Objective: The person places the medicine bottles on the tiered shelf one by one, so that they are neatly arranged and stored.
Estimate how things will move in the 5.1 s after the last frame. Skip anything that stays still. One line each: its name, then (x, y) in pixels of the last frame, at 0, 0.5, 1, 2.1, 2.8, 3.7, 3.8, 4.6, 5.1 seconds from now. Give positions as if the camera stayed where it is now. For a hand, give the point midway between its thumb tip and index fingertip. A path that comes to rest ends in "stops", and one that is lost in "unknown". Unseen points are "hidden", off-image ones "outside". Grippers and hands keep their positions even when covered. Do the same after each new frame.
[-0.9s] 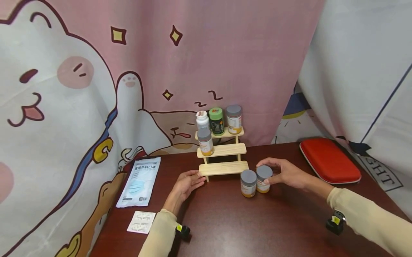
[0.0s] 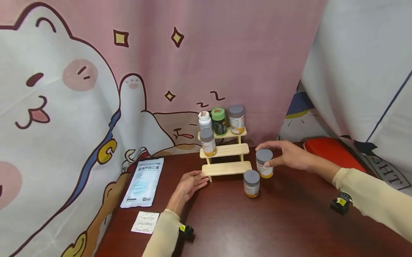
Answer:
gray-capped medicine bottle with white and orange label: (265, 163) (254, 153) (241, 146) (225, 141) stops
right hand: (265, 158) (255, 148) (244, 139) (228, 136) (226, 134) (233, 140) (236, 141) (254, 157) (254, 168)

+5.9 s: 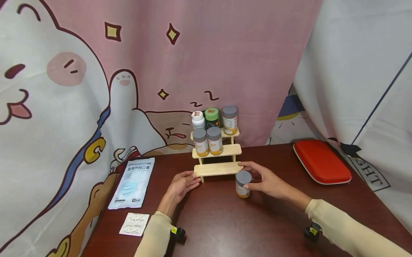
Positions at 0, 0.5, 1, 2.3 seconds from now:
gray-capped medicine bottle with white and orange label: (243, 184) (243, 184) (244, 176) (233, 141)
right hand: (246, 176) (245, 178) (245, 168) (237, 134)

